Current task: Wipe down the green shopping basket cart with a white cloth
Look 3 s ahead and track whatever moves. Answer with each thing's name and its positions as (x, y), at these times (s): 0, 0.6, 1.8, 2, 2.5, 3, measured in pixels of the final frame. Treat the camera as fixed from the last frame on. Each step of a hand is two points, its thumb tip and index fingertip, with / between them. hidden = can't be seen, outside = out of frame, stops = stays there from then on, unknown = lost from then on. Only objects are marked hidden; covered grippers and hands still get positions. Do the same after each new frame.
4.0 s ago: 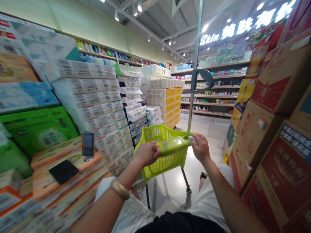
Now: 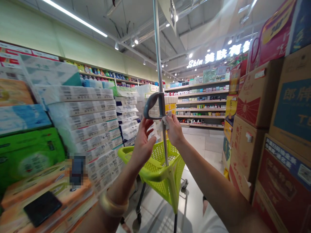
white cloth: (166, 120) (143, 107) (164, 150) (164, 159) (166, 161) (166, 166)
left hand: (156, 138)/(149, 117) (155, 136)/(152, 117) (156, 145)/(146, 123) (163, 157)/(158, 142) (163, 163)/(163, 151) (156, 166)/(157, 154)
right hand: (166, 115)/(166, 114) (141, 121)/(130, 118) (162, 147)/(160, 144) (163, 162)/(160, 156) (166, 163)/(164, 155) (167, 168)/(163, 166)

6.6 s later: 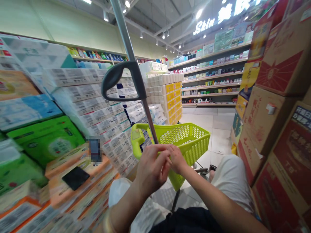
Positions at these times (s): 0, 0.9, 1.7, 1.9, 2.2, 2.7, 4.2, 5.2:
white cloth: hidden (170, 147) (168, 147) (167, 148) (165, 150) (166, 151) (168, 148) (163, 151)
left hand: (166, 158)/(171, 155) (161, 153)/(158, 150) (159, 155)/(155, 152) (161, 155)/(156, 151) (160, 155)/(156, 151) stops
right hand: (164, 154)/(162, 146) (169, 150)/(166, 146) (162, 157)/(157, 148) (160, 158)/(157, 148) (165, 155)/(162, 148) (168, 156)/(162, 148) (165, 158)/(158, 148) (165, 157)/(158, 149)

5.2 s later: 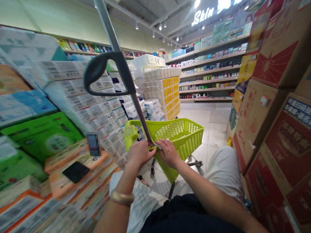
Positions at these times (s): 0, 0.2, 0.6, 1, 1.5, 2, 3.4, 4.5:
right hand: (162, 150)/(155, 143) (164, 148)/(158, 142) (167, 149)/(159, 142) (162, 151)/(153, 143) (161, 152)/(154, 141) (164, 148)/(157, 141) (169, 146)/(161, 142) (166, 147)/(159, 141)

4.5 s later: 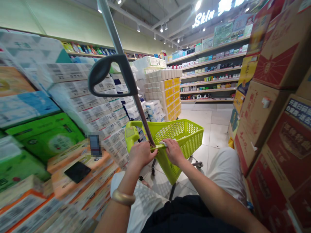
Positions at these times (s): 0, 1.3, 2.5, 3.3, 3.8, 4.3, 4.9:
left hand: (156, 149)/(151, 148) (153, 148)/(150, 149) (145, 147)/(142, 147) (158, 156)/(159, 147) stops

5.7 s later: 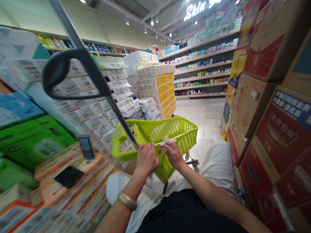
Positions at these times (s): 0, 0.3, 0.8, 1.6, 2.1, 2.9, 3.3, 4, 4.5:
white cloth: (167, 142) (160, 144) (165, 143) (161, 151) (160, 148) (164, 142) (174, 135) (160, 145) (159, 146)
right hand: (168, 150)/(161, 146) (161, 153)/(154, 149) (167, 151)/(161, 146) (164, 157)/(159, 152) (159, 157)/(156, 156) (167, 146)/(163, 144) (175, 137)/(172, 134) (164, 151)/(157, 143) (162, 153)/(157, 143)

